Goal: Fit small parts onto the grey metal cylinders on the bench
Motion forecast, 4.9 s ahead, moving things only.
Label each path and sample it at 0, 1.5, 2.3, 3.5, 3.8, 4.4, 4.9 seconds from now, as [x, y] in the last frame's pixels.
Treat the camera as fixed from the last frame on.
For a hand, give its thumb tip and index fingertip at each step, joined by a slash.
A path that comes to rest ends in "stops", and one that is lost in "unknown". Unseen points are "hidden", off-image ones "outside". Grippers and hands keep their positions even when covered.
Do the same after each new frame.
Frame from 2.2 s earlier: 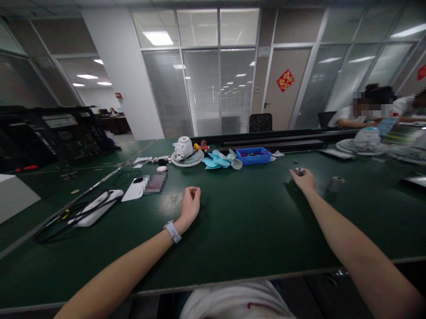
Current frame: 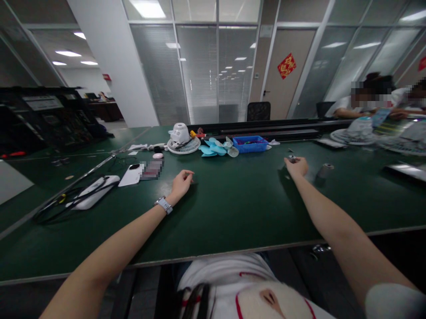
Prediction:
grey metal cylinder: [292, 161] [229, 172] [288, 164] [288, 164] [288, 164] [292, 162] [292, 161]
left hand: [191, 175]/[193, 174] [210, 186]/[211, 185] [196, 176]/[200, 175] stops
right hand: [285, 159]/[293, 158] [226, 171]/[231, 167] [253, 160]/[258, 151] [292, 156]/[286, 150] [293, 156]/[287, 151] [285, 159]/[293, 158] [285, 160]/[292, 159]

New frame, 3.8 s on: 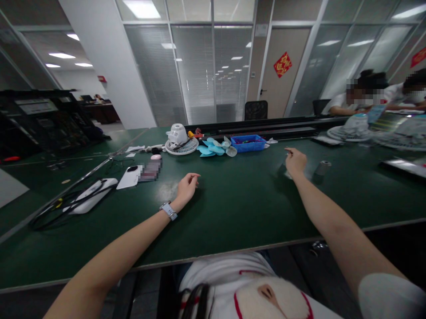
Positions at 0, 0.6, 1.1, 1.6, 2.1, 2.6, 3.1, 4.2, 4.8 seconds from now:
grey metal cylinder: [287, 161] [290, 159] [290, 159] [290, 160] [290, 159] [273, 158] [218, 181] [275, 156] [290, 162]
left hand: [197, 177]/[200, 176] [196, 177]/[200, 176] [197, 177]/[200, 176] [197, 177]/[200, 176] [197, 177]/[200, 176] [197, 176]/[201, 176] [214, 181]/[215, 175] [204, 181]/[206, 179] [198, 177]/[196, 183]
right hand: [291, 154]/[285, 149] [284, 157]/[291, 156] [283, 158]/[290, 156] [284, 159]/[291, 156] [284, 159]/[290, 156] [265, 157]/[272, 155] [214, 189]/[215, 180] [268, 155]/[274, 152] [265, 155]/[272, 144]

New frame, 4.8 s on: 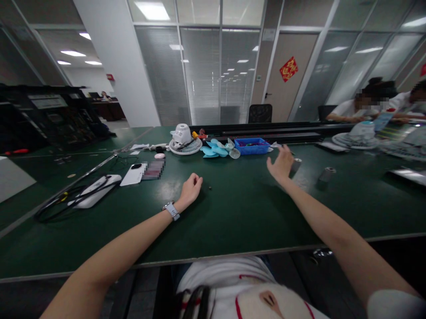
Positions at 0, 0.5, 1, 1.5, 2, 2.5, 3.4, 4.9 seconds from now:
grey metal cylinder: [295, 167] [295, 167] [295, 167] [295, 167] [296, 165] [295, 164] [222, 183] [249, 161]
small dark metal part: [210, 188] [212, 188] [293, 155] [294, 156] hidden hidden hidden hidden
left hand: [201, 178]/[198, 184] [199, 180]/[198, 183] [198, 181]/[197, 184] [198, 181]/[197, 184] [199, 181]/[198, 183] [200, 182]/[199, 184] [215, 186]/[217, 174] [215, 190]/[216, 181]
right hand: [268, 159]/[276, 148] [218, 188]/[210, 189] [301, 157]/[298, 154] [300, 158]/[297, 156] [288, 164]/[299, 162] [288, 166]/[299, 163] [218, 189]/[219, 180] [243, 162]/[247, 157]

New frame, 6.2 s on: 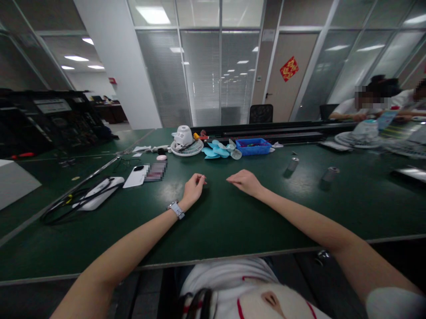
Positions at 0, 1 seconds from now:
right hand: [232, 180]/[226, 181] [295, 158]/[295, 155]

